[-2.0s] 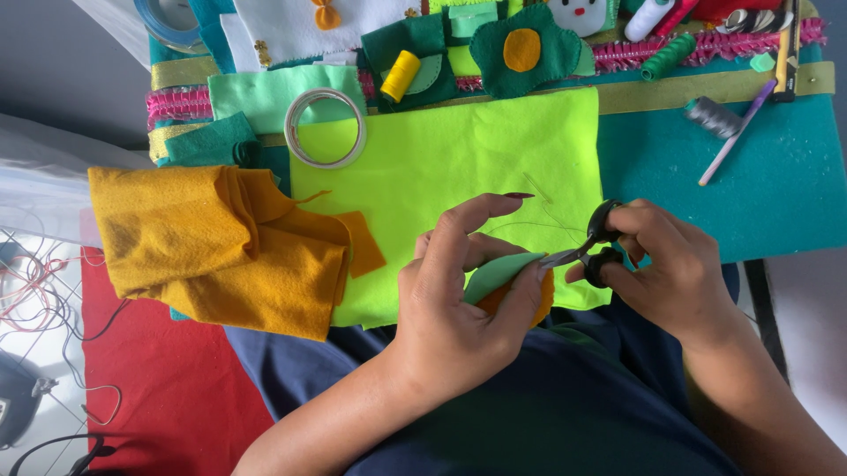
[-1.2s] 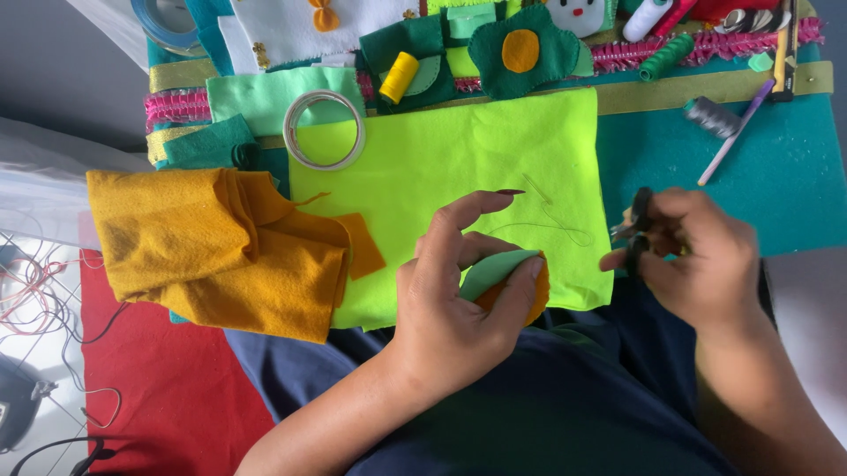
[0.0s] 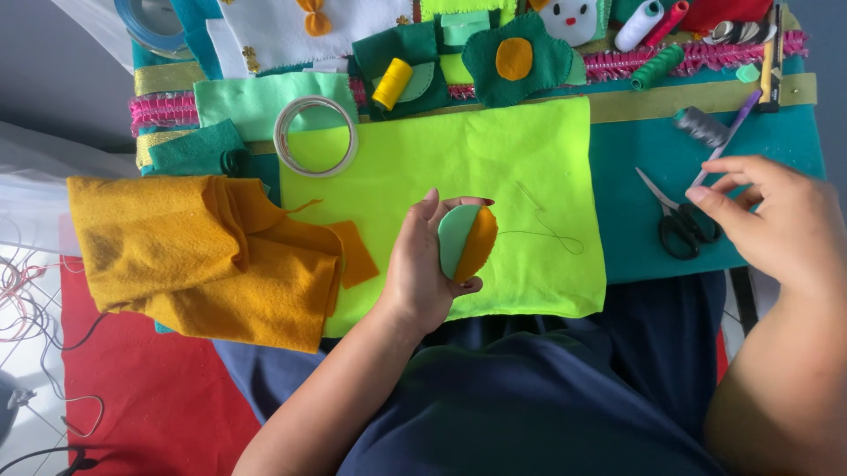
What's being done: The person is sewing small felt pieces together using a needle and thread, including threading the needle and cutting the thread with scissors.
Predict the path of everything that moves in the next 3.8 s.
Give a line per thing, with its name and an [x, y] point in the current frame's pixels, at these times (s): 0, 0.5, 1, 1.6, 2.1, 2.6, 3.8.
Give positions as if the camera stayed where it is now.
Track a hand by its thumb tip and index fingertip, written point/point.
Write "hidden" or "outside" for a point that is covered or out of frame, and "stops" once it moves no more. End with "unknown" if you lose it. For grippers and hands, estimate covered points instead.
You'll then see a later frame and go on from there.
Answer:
mint and orange felt semicircle: [466, 241] [450, 218] [493, 209] [491, 92] [469, 101] [468, 98] [462, 85]
left hand: [436, 199]/[483, 209] [439, 204]/[447, 161] [494, 223]/[479, 220] [475, 181]/[450, 205] [470, 177]/[451, 202] stops
right hand: [691, 192]/[704, 167] [472, 281]/[482, 235] [522, 209]/[523, 210] [520, 94]/[525, 84] [515, 91]/[512, 66] [486, 95]/[486, 85] [493, 56]/outside

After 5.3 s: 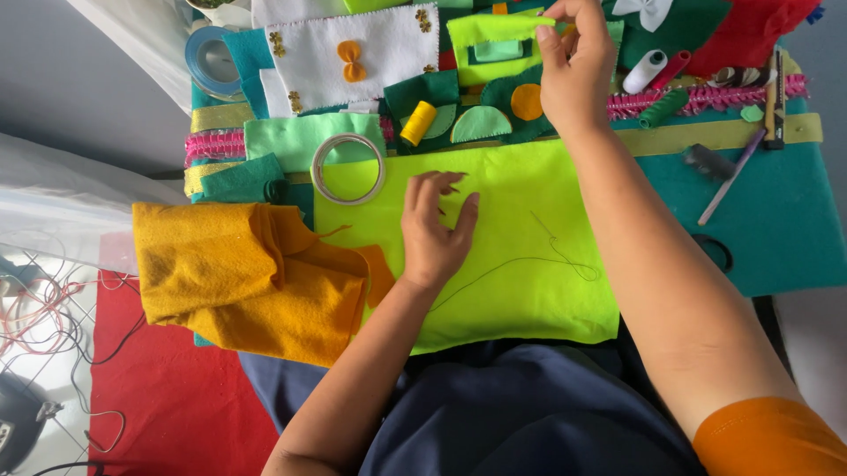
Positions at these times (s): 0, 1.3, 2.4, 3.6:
lime felt pouch with green patch: [500, 48] [527, 196] [621, 459] [525, 29]
left hand: [472, 195]/[459, 182] [492, 208]/[479, 222] [534, 472]/[527, 443] [495, 253]/[483, 258]
right hand: [544, 29]/[547, 21] [532, 211]/[544, 229] [579, 432]/[588, 440] [554, 37]/[556, 48]

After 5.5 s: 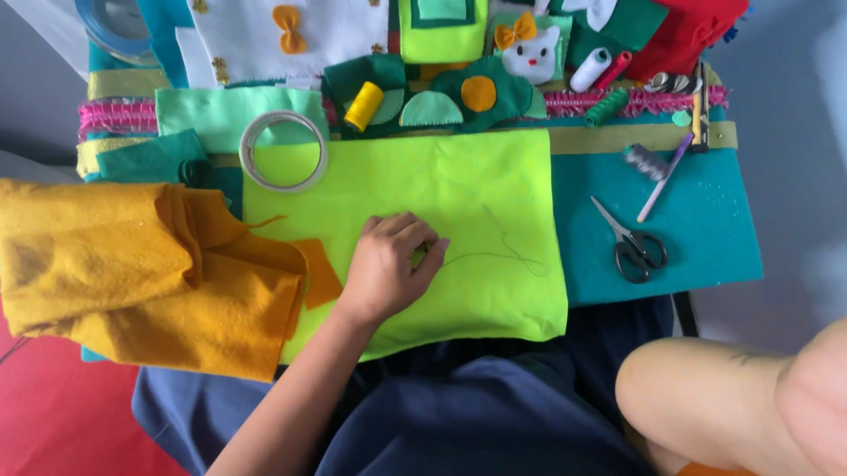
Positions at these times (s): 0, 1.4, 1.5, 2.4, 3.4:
small mint felt scrap: [682, 119] [682, 119] [682, 119] [706, 89] [481, 263]
left hand: [441, 242]/[434, 248] [443, 236]/[436, 243] [442, 236]/[437, 243] [446, 233]/[434, 242] [475, 270]/[469, 284]

